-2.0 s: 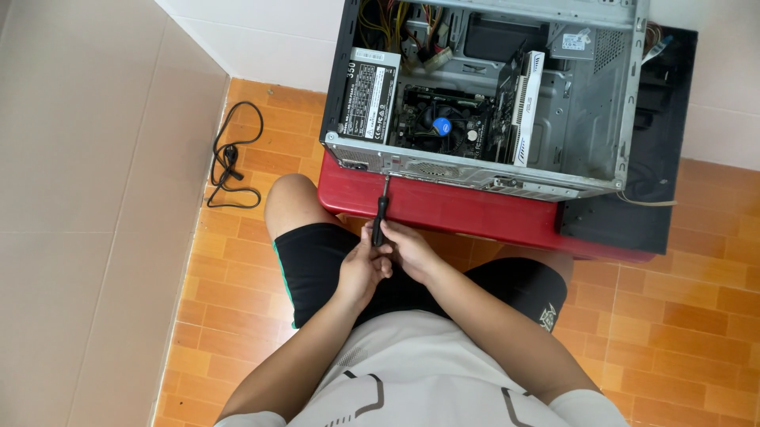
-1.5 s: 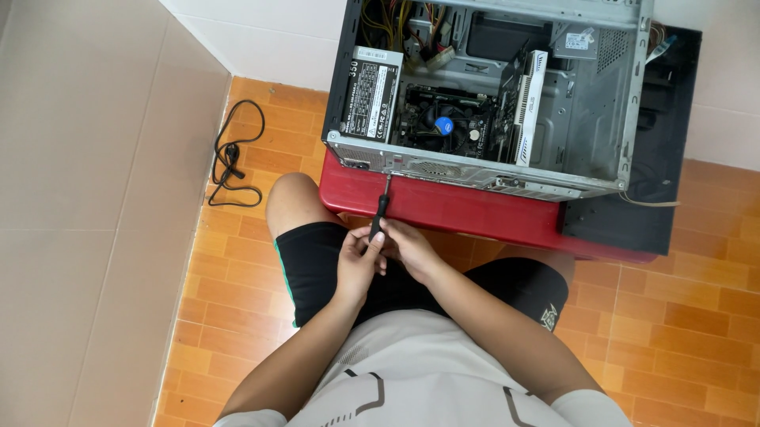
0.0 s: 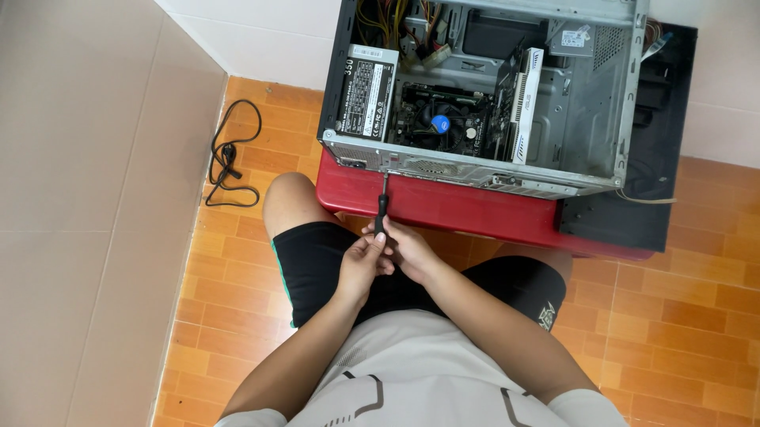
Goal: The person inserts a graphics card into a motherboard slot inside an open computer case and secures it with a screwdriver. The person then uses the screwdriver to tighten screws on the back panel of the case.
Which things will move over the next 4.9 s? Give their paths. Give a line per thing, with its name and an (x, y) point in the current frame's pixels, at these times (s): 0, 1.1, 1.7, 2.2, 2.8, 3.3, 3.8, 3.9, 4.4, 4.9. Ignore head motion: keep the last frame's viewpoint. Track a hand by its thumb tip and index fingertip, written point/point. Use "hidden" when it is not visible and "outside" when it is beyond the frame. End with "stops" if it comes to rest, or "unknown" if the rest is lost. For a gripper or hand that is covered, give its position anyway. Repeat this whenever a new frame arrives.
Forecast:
left hand: (381, 235)/(387, 245) (383, 229)/(391, 243) (380, 228)/(388, 243) (372, 223)/(390, 236) (371, 222)/(385, 232) (371, 222)/(385, 233) (373, 221)/(385, 234) (372, 220)/(382, 235) (371, 217)/(388, 219) (369, 214)/(385, 222)
right hand: (380, 214)/(370, 230) (384, 205)/(382, 237) (373, 211)/(373, 235) (374, 206)/(378, 227) (363, 206)/(371, 229) (369, 202)/(375, 228) (371, 201)/(376, 227) (374, 216)/(375, 233) (504, 166)/(498, 176) (458, 166)/(473, 170)

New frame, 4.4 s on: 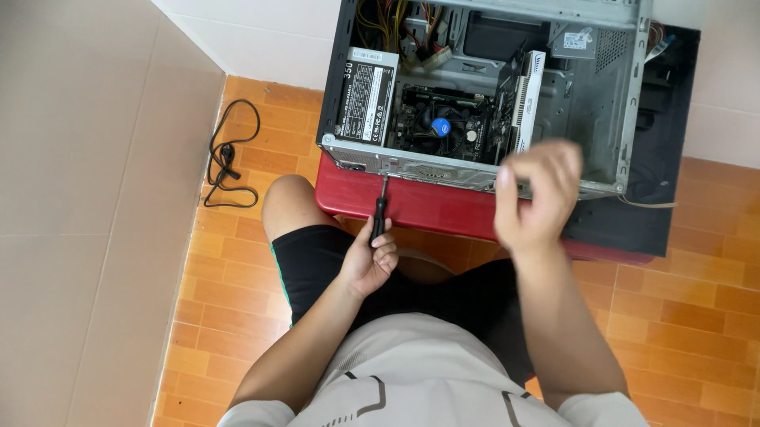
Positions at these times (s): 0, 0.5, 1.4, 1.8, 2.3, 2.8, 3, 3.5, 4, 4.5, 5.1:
left hand: (371, 218)/(388, 221) (370, 215)/(385, 223) (375, 215)/(388, 231) (372, 220)/(389, 229) (369, 218)/(385, 231) (378, 218)/(386, 235) (375, 218)/(379, 235) (369, 216)/(381, 228) stops
right hand: (506, 169)/(500, 179) (459, 169)/(475, 172) (458, 170)/(474, 174) (460, 169)/(474, 175) (457, 168)/(474, 175) (455, 166)/(471, 172) (455, 166)/(471, 172) (455, 167)/(473, 172) (457, 166)/(472, 174) (456, 166)/(473, 175) (464, 172)/(474, 158)

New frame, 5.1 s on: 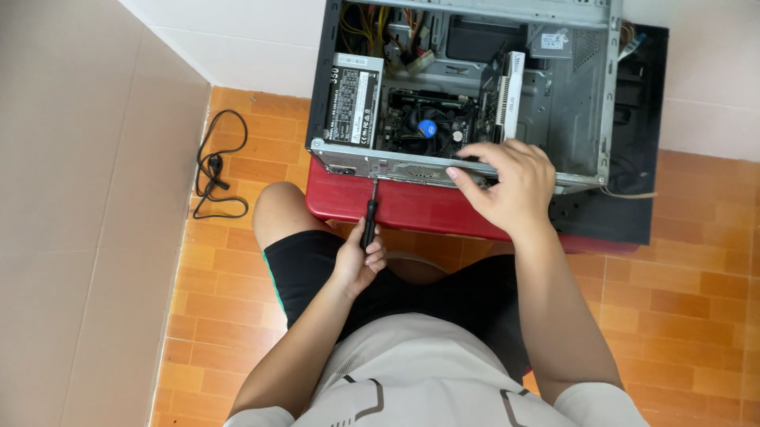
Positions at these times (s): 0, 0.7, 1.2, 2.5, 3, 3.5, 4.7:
black-handled screwdriver: (370, 212) (382, 214) (385, 213) (397, 217) (445, 227) (468, 236) (463, 228)
small metal screw: hidden hidden hidden hidden (505, 210) (492, 207) (484, 208)
left hand: (361, 217)/(375, 230) (373, 217)/(387, 232) (376, 216)/(391, 232) (388, 223)/(401, 237) (433, 236)/(438, 250) (450, 244)/(453, 262) (449, 236)/(454, 255)
right hand: (452, 171)/(461, 157) (615, 189)/(622, 194) (587, 203)/(589, 195) (558, 208)/(549, 212) (508, 209)/(501, 211) (495, 208)/(488, 208) (496, 204)/(501, 201)

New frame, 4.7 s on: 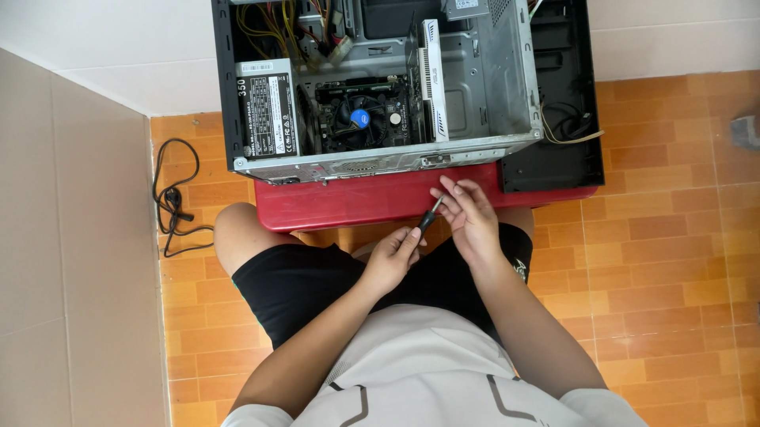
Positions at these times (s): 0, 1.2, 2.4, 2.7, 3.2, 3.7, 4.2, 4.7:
black-handled screwdriver: (427, 219) (439, 221) (446, 221) (448, 219) (448, 217) (448, 212) (451, 210) (460, 207)
small metal screw: (444, 195) (445, 190) (438, 193) (440, 193) (425, 185) (427, 187) (430, 187) (447, 180)
left hand: (415, 231)/(425, 248) (437, 245)/(434, 242) (429, 208)/(428, 202) (431, 212)/(428, 201) (419, 184)/(424, 179) (424, 186)/(427, 183) (428, 185)/(430, 181) (445, 179)/(447, 175)
right hand: (454, 188)/(460, 184) (427, 215)/(424, 200) (433, 219)/(426, 201) (435, 218)/(427, 195) (448, 220)/(444, 212) (446, 218)/(447, 213) (449, 215)/(447, 208) (460, 223)/(463, 214)

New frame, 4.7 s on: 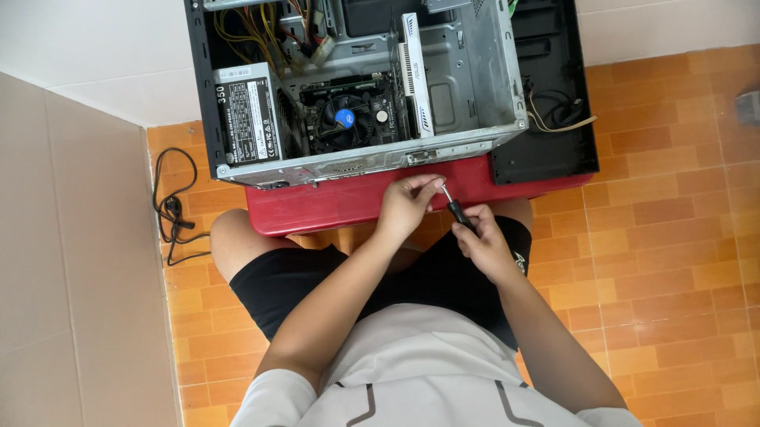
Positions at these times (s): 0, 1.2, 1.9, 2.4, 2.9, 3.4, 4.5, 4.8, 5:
black-handled screwdriver: (456, 210) (459, 202) (460, 200) stops
left hand: (439, 183)/(441, 178) (465, 190)/(450, 169) (458, 213)/(447, 214) (462, 202)/(459, 208) (461, 203)/(455, 206) (464, 213)/(460, 219) (468, 208)/(467, 231) (468, 208)/(469, 225) (467, 207)/(467, 233)
right hand: (457, 226)/(460, 217) (457, 212)/(462, 201) (471, 202)/(470, 200) (476, 194)/(470, 200) (463, 224)/(482, 217) (480, 219)/(469, 222) (482, 219)/(476, 219) (474, 220)/(482, 217) (480, 218)/(477, 217)

